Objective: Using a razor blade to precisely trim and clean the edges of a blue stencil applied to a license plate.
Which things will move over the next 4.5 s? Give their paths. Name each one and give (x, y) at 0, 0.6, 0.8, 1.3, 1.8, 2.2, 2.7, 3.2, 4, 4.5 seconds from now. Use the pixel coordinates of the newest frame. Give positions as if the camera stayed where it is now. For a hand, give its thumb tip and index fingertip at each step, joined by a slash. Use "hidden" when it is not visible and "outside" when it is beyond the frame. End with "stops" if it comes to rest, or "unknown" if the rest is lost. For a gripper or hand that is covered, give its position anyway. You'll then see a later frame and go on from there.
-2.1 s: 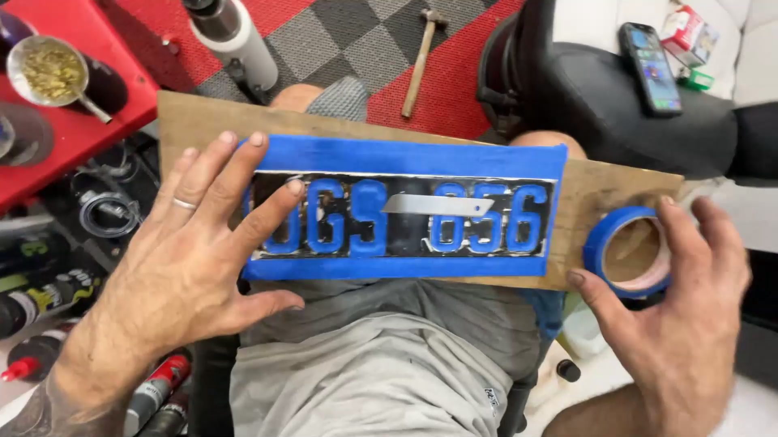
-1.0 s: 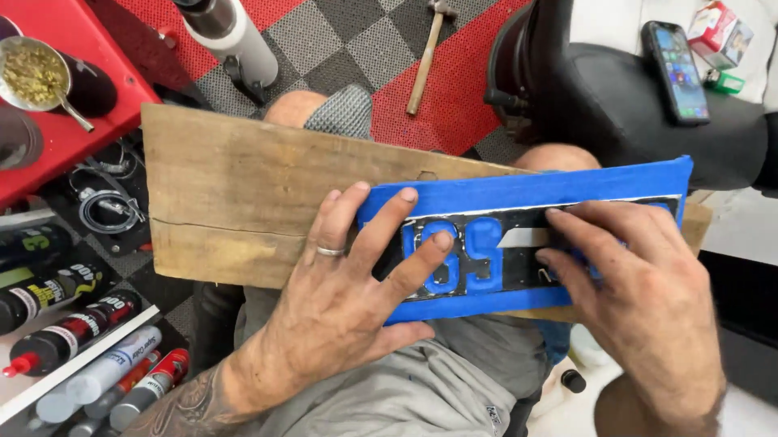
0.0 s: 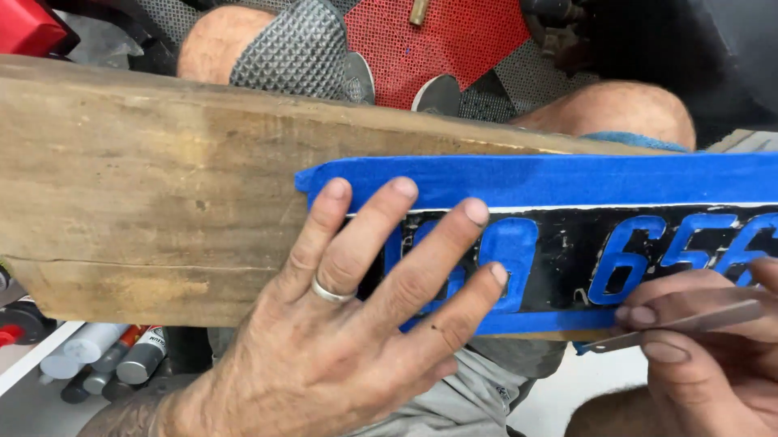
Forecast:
black license plate with blue masking tape: (571, 246) (563, 228) (559, 226) (559, 226) (561, 224) (559, 224) (560, 225) (553, 223) (549, 218) (557, 230)
steel razor blade: (675, 327) (554, 285) (550, 282) (548, 280) (547, 281) (541, 283) (545, 276) (576, 263) (592, 244) (611, 272)
left hand: (460, 320)/(496, 267) (490, 267)/(513, 234) (486, 268)/(510, 231) (488, 265)/(507, 232) (490, 265)/(506, 234) (487, 267)/(509, 232) (485, 271)/(507, 232) (478, 269)/(500, 233) (476, 266)/(495, 236) (471, 290)/(507, 240)
right hand: (656, 336)/(751, 266) (544, 307)/(570, 299) (545, 313)/(577, 272) (547, 309)/(568, 262) (548, 322)/(565, 263) (545, 317)/(561, 263) (569, 291)/(556, 266) (623, 269)/(565, 269) (651, 264)/(569, 251) (621, 306)/(630, 257)

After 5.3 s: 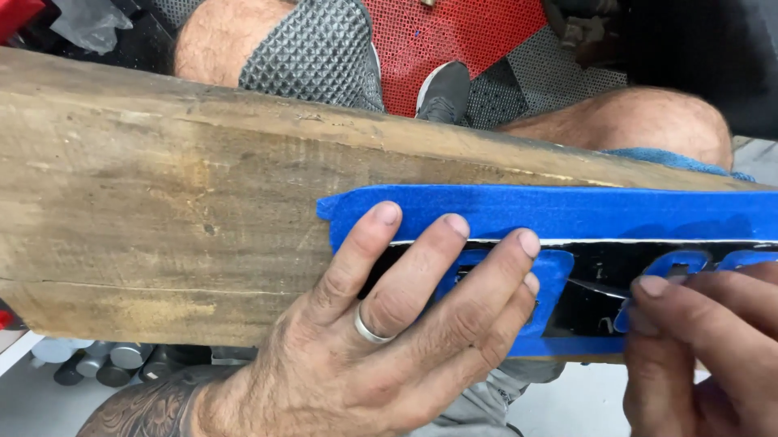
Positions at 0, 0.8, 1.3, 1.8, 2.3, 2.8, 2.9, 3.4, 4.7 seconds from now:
black license plate with blue masking tape: (604, 269) (588, 250) (590, 258) (593, 262) (598, 262) (599, 268) (598, 270) (595, 287) (560, 279)
steel razor blade: (617, 293) (590, 284) (575, 293) (584, 291) (592, 292) (597, 299) (601, 301) (703, 334) (551, 325)
left hand: (511, 319)/(527, 282) (504, 312)/(528, 271) (503, 313)/(523, 275) (515, 308)/(529, 274) (508, 317)/(532, 274) (507, 316)/(533, 275) (510, 314)/(533, 274) (499, 327)/(537, 286) (486, 298)/(480, 254)
right hand: (622, 293)/(644, 281) (580, 278)/(614, 257) (601, 278)/(588, 264) (604, 269)/(600, 263) (610, 272)/(608, 265) (592, 279)/(607, 276) (587, 277)/(604, 277) (671, 333)/(699, 314) (551, 317)/(588, 296)

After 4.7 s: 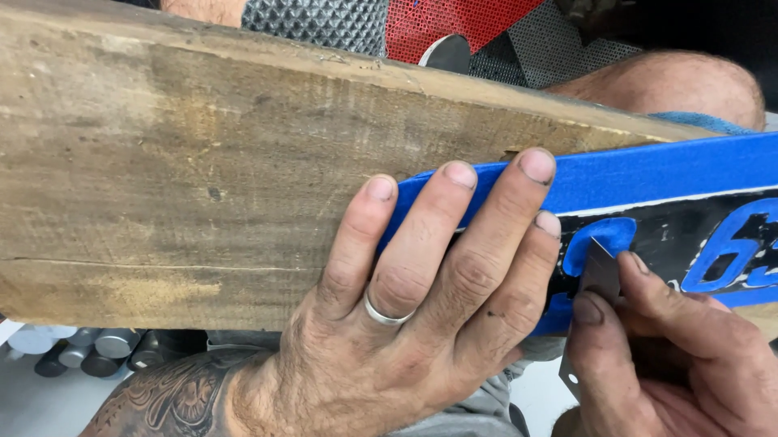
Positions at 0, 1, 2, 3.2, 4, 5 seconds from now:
black license plate with blue masking tape: (650, 237) (635, 237) (643, 295) (606, 295) (616, 307) (633, 301)
steel razor blade: (593, 297) (590, 291) (732, 332) (578, 292) (582, 299) (598, 297)
left hand: (550, 263)/(545, 212) (544, 251)/(535, 211) (514, 280)/(533, 220) (562, 259)/(579, 193) (556, 262)/(574, 192) (551, 279)/(575, 201)
right hand: (593, 289)/(637, 265) (558, 304)/(546, 233) (726, 338)/(725, 311) (586, 294)/(602, 291) (618, 305)/(596, 291) (676, 314)/(615, 285)

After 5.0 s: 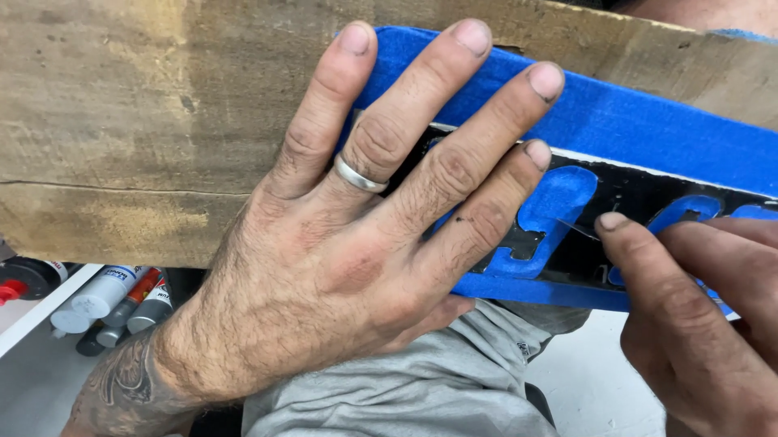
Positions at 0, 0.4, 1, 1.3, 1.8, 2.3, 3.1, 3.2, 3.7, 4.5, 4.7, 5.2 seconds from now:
black license plate with blue masking tape: (610, 209) (618, 207) (624, 214) (622, 216) (626, 215) (647, 172) (651, 176) (649, 176) (662, 178) (652, 164) (652, 163) (662, 176)
steel razor blade: (593, 238) (601, 240) (593, 252) (586, 255) (582, 266) (614, 231) (604, 245) (602, 247) (603, 256) (623, 245) (639, 231) (639, 229)
left hand: (525, 197)/(546, 107) (518, 214)/(533, 121) (520, 224)/(540, 126) (519, 229)/(539, 129) (517, 241)/(541, 137) (547, 264)/(529, 127) (571, 260)/(531, 125) (569, 258)/(531, 124) (588, 280)/(538, 119) (444, 364)/(528, 227) (460, 340)/(530, 303) (534, 408)/(524, 296)
right hand: (680, 251)/(610, 221) (648, 245)/(613, 231) (599, 265)/(614, 243) (591, 262)/(609, 253) (582, 270)/(598, 256) (616, 252)/(629, 224) (600, 254)/(623, 238) (600, 256)/(622, 242) (604, 261)/(623, 250) (646, 260)/(645, 241) (655, 252)/(661, 224) (680, 259)/(663, 222)

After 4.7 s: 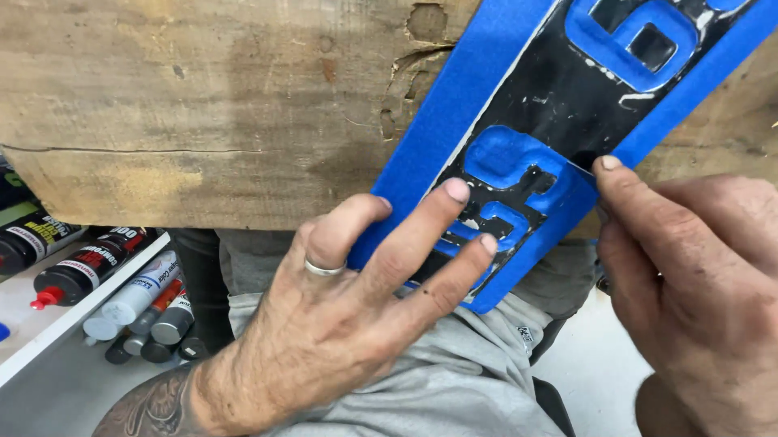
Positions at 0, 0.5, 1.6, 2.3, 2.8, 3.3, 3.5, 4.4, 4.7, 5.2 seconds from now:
black license plate with blue masking tape: (571, 97) (569, 99) (572, 104) (563, 109) (550, 107) (546, 112) (542, 111) (532, 119) (527, 129) (518, 129)
steel razor blade: (590, 174) (589, 173) (602, 196) (604, 199) (603, 197) (601, 200) (597, 204) (610, 211) (641, 184) (640, 190)
left hand: (430, 278)/(481, 231) (478, 308)/(478, 227) (500, 301)/(490, 230) (530, 313)/(511, 231) (556, 308)/(525, 237) (561, 305)/(535, 239) (570, 297)/(534, 240) (556, 353)/(546, 356) (579, 330)/(551, 326) (579, 262)/(556, 269)
right hand: (607, 193)/(605, 163) (629, 197)/(607, 161) (608, 221)/(619, 177) (604, 220)/(624, 185) (603, 215)/(620, 188) (599, 221)/(617, 195) (601, 219)/(617, 200) (622, 212)/(627, 187) (652, 202)/(655, 165) (649, 204)/(655, 173)

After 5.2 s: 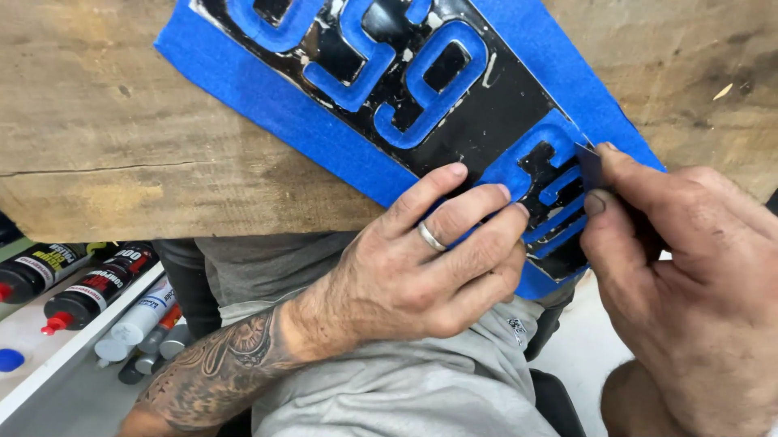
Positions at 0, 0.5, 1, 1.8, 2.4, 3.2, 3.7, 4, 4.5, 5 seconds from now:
black license plate with blue masking tape: (456, 121) (455, 127) (444, 126) (460, 118) (469, 111) (503, 119) (495, 116) (497, 121) (502, 130) (513, 133)
steel razor blade: (592, 172) (585, 183) (567, 218) (592, 222) (592, 219) (622, 205) (616, 178) (613, 183) (640, 215) (639, 216)
left hand: (523, 246)/(508, 256) (524, 244)/(511, 259) (509, 252)/(507, 252) (569, 236)/(547, 219) (579, 235)/(544, 221) (590, 147)/(616, 131) (590, 157)/(614, 129) (596, 150)/(618, 137) (618, 128)/(609, 139) (656, 110)/(620, 138)
right hand: (602, 186)/(604, 154) (588, 187)/(598, 170) (581, 193)/(597, 174) (600, 190)/(615, 155) (596, 193)/(618, 158) (635, 188)/(643, 176) (632, 172)/(631, 162) (630, 177)/(621, 162) (666, 191)/(669, 174) (659, 191)/(666, 173)

